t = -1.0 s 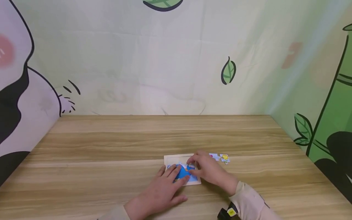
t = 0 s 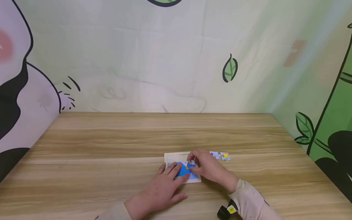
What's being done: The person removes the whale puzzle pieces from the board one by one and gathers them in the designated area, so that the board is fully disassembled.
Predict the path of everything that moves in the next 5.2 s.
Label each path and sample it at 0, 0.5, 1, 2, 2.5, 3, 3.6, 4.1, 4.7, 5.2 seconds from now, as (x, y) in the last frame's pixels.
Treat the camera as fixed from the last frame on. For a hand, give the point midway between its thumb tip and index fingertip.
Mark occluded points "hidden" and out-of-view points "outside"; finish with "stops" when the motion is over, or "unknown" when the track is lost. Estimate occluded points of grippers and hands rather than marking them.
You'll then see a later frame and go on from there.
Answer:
whale tail puzzle piece: (191, 166) (191, 166) (192, 163) (205, 159) (215, 158) (224, 162) (230, 167) (230, 168) stops
right hand: (186, 161) (187, 158) (189, 156) (202, 152) (210, 150) (217, 152) (222, 157) (221, 159) (221, 157) (210, 153)

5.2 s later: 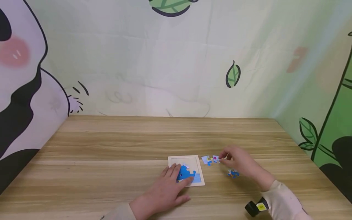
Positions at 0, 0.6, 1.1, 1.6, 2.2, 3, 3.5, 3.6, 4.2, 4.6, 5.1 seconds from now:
blue whale body puzzle piece: (185, 170) (185, 170) (185, 170) (185, 170) (183, 171) (184, 170) (184, 169) (184, 169) (185, 168) (188, 167) (194, 165)
right hand: (214, 156) (193, 158) (185, 160) (182, 163) (182, 161) (182, 161) (181, 162) (181, 162) (183, 161) (185, 158) (191, 155)

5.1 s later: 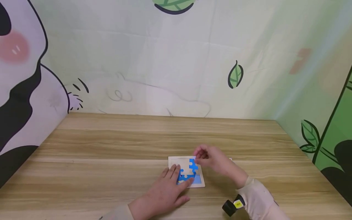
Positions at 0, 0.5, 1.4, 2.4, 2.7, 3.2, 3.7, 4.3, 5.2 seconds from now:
blue whale body puzzle piece: (194, 165) (204, 163) (214, 168) (223, 173) stops
right hand: (191, 156) (200, 153) (210, 157) (216, 161) (216, 162) (215, 161) (214, 160) (203, 161) (186, 162)

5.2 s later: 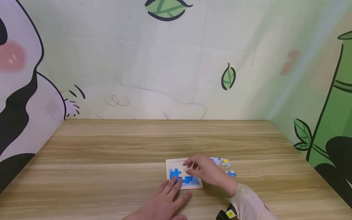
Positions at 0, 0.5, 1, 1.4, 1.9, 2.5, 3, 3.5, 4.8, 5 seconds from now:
whale head puzzle piece: (175, 174) (175, 174) (175, 174) (175, 174) (175, 173) (176, 170) (185, 164) (198, 164) (208, 175) (208, 175)
right hand: (182, 164) (177, 166) (176, 167) (176, 167) (176, 165) (177, 162) (185, 157) (196, 156) (205, 165) (205, 165)

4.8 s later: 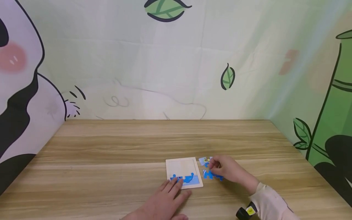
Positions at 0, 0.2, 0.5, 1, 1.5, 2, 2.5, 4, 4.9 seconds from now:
light blue corner puzzle piece: (193, 180) (193, 180) (193, 180) (193, 180) (193, 180) (193, 180) (193, 179) (194, 178) (200, 176)
right hand: (205, 165) (205, 164) (204, 163) (197, 165) (192, 169) (191, 171) (190, 172) (191, 170) (196, 165)

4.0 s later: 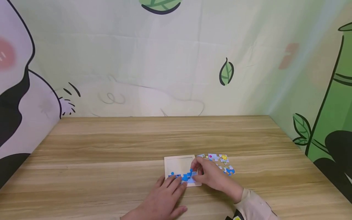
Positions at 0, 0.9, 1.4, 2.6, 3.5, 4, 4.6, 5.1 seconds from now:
light blue corner puzzle piece: (192, 177) (198, 174) (206, 169) (230, 175) (237, 182) (238, 184) stops
right hand: (189, 168) (194, 163) (201, 158) (222, 164) (227, 170) (227, 173) (220, 164) (211, 159)

